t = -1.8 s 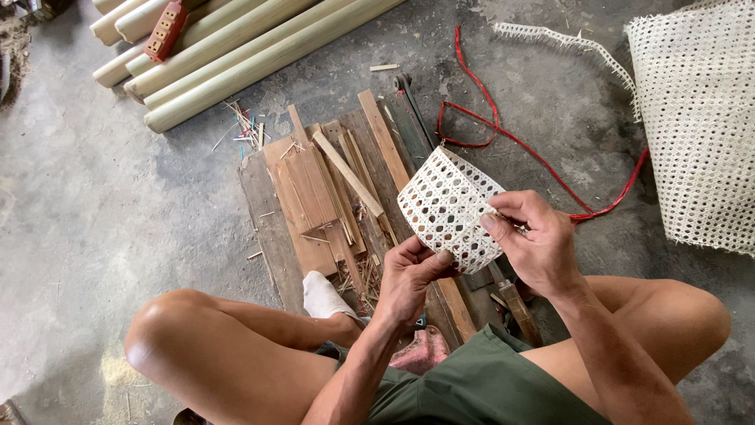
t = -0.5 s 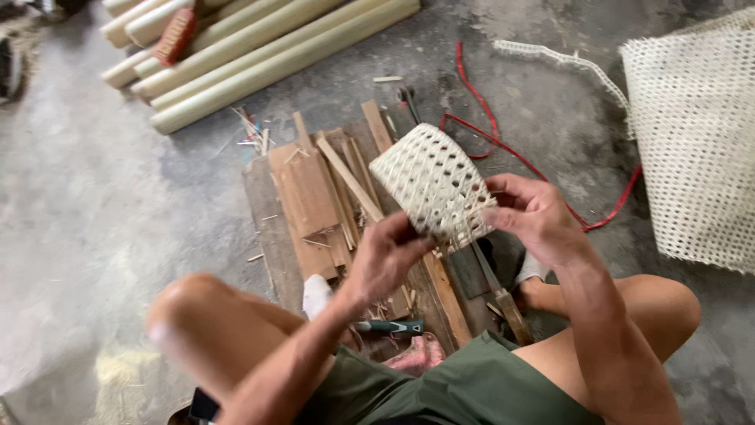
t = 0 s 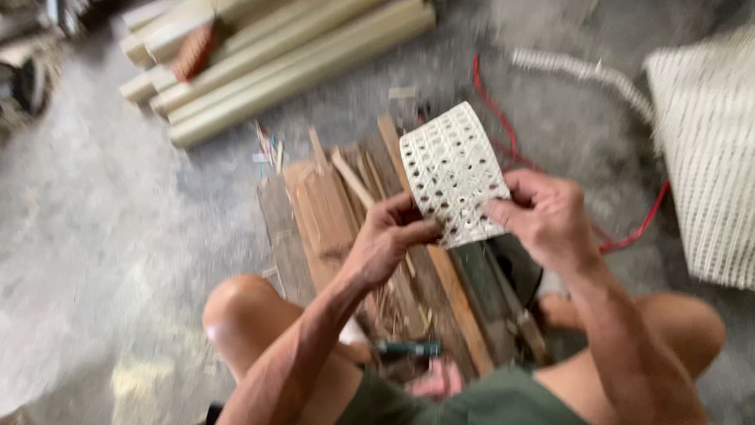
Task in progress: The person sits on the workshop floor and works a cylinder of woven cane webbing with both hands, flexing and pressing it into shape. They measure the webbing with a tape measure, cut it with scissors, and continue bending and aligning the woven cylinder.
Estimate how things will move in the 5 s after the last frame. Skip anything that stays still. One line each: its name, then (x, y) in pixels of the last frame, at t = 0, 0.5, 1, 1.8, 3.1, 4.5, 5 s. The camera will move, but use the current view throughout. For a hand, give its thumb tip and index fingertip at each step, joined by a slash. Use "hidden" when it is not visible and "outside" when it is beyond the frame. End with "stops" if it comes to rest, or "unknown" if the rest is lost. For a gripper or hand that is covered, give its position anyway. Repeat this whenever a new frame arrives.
woven cane webbing strip: (454, 175) (460, 150) (467, 147) (453, 130) (454, 143) (452, 142) (451, 135)
left hand: (437, 226)/(446, 206) (450, 206)/(451, 178) (449, 195)/(456, 178) (442, 189)/(449, 170) (443, 191)/(451, 178) (441, 197)/(448, 177) (445, 200)/(450, 181)
right hand: (486, 209)/(483, 198) (496, 179)/(490, 164) (504, 178)/(496, 158) (497, 174)/(488, 151) (499, 167)/(486, 156) (494, 188)/(487, 159) (506, 176)/(493, 166)

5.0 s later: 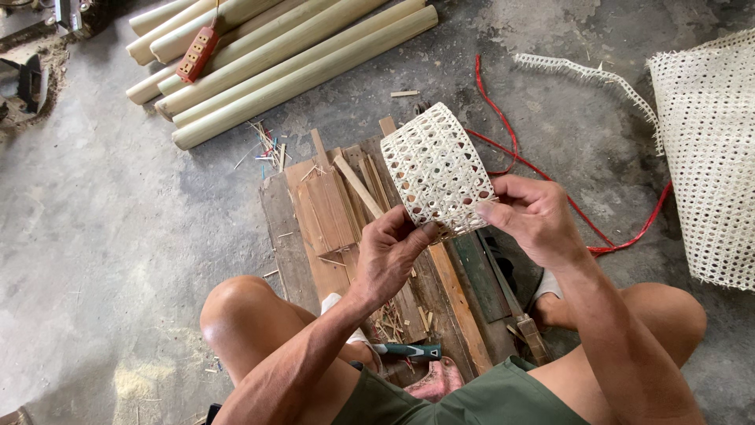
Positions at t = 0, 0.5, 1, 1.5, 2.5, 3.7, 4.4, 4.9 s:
woven cane webbing strip: (438, 172) (454, 201) (451, 194) (440, 183) (453, 189) (451, 188) (455, 200) (434, 215)
left hand: (433, 228)/(438, 210) (432, 221)/(441, 212) (432, 224)/(439, 212) (430, 226)/(437, 209) (423, 213)/(441, 222) (435, 228)/(446, 218) (442, 237)/(445, 222) (424, 246)/(425, 234)
right hand: (484, 207)/(474, 198) (481, 203)/(473, 196) (478, 203)/(470, 195) (475, 216)/(469, 192) (484, 205)/(478, 196) (484, 207)/(478, 198) (478, 214)/(472, 207) (471, 216)/(466, 196)

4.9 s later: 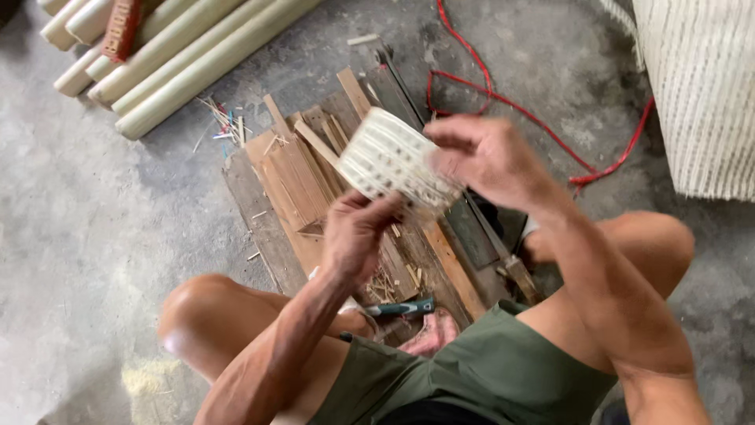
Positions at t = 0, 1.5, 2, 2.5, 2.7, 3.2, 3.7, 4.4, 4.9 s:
woven cane webbing strip: (398, 163) (368, 190) (371, 213) (354, 220) (363, 222) (387, 227) (398, 226) (380, 210) (376, 212)
yellow tape measure: hidden (599, 311) (647, 292) (727, 260) (732, 275) outside hidden hidden hidden
left hand: (392, 199)/(392, 186) (354, 221)/(348, 204) (373, 243)/(373, 229) (364, 249)/(370, 238) (371, 251)/(375, 242) (388, 253)/(390, 243) (389, 256)/(393, 245) (397, 258)/(397, 245) (393, 259)/(390, 243)
right hand: (437, 158)/(429, 136) (602, 300)/(615, 292) (501, 217)/(500, 198) (482, 204)/(484, 188) (481, 206)/(484, 190) (491, 210)/(496, 194) (491, 215)/(497, 200) (476, 208)/(482, 194) (488, 204)/(496, 191)

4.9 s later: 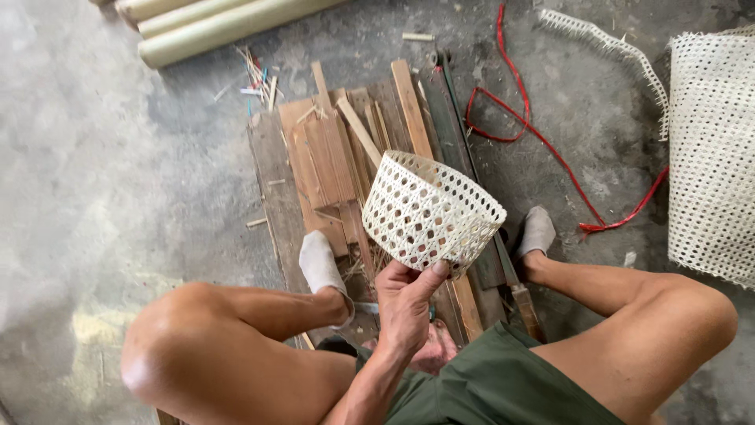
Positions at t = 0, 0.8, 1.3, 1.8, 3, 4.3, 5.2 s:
woven cane webbing strip: (432, 214) (437, 246) (410, 237) (434, 241) (495, 239) (547, 232) (537, 229)
yellow tape measure: hidden (480, 217) (406, 293) hidden (358, 265) stops
left hand: (440, 265)/(438, 248) (332, 318)/(340, 309) (377, 286)/(378, 259) (393, 303)/(393, 274) (439, 260)/(448, 256) (479, 289)/(485, 277) (480, 283)/(487, 268)
right hand: (509, 232)/(517, 221) (468, 226)/(471, 207) (347, 291)/(348, 274) (348, 276)/(349, 264) (598, 188)/(567, 167) (603, 190)/(611, 180) (593, 179)/(603, 167)

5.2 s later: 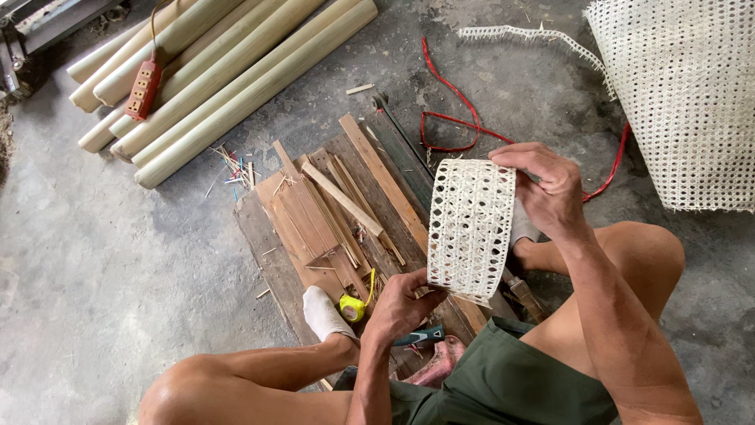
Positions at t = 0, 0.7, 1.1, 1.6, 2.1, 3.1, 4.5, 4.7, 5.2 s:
woven cane webbing strip: (472, 229) (454, 200) (433, 190) (386, 240) (398, 240) (317, 196) (327, 200) (336, 202) (332, 251)
yellow tape measure: (352, 308) (352, 308) (352, 308) (352, 308) (352, 308) (352, 308) (359, 276) (375, 221) (377, 254)
left hand: (445, 292)/(449, 277) (407, 277)/(409, 242) (360, 250)/(370, 241) (340, 270)/(342, 254) (332, 270)/(333, 247) (230, 241)/(243, 232) (273, 261)/(271, 259) (283, 259)/(282, 253) (234, 310)/(232, 300)
right hand: (497, 172)/(496, 160) (534, 156)/(518, 143) (492, 167)/(481, 164) (432, 250)/(419, 198) (422, 234)/(421, 229) (347, 156)/(339, 130) (360, 259)/(347, 259) (388, 183)/(358, 197) (369, 238)/(364, 240)

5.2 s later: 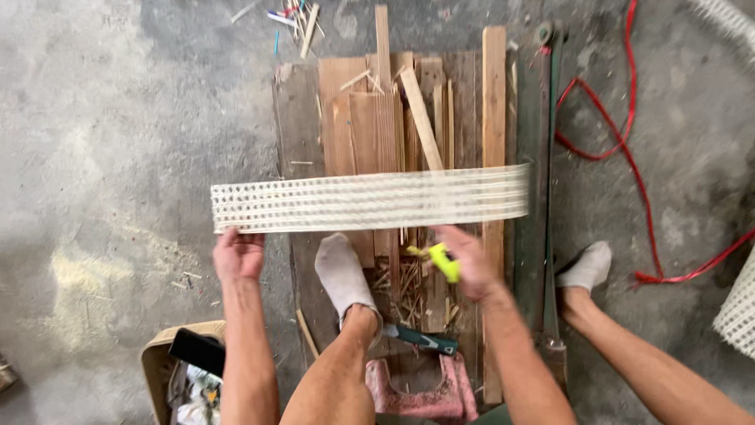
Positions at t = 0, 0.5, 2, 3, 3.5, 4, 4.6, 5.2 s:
woven cane webbing strip: (375, 201) (353, 204) (336, 207) (367, 232) (377, 225) stops
yellow tape measure: (445, 262) (410, 293) (334, 245) (266, 257) (471, 211) (460, 210) stops
left hand: (229, 218)/(230, 202) (233, 215)/(239, 206) (222, 262)/(196, 254) (235, 271)/(212, 262) (247, 250)/(224, 241) (246, 245)/(228, 235) (247, 247)/(235, 236) (235, 246)/(232, 242)
right hand: (442, 231)/(429, 222) (389, 295)/(395, 282) (340, 236)/(327, 229) (258, 271)/(261, 252) (464, 220)/(460, 212) (454, 218)/(447, 213) stops

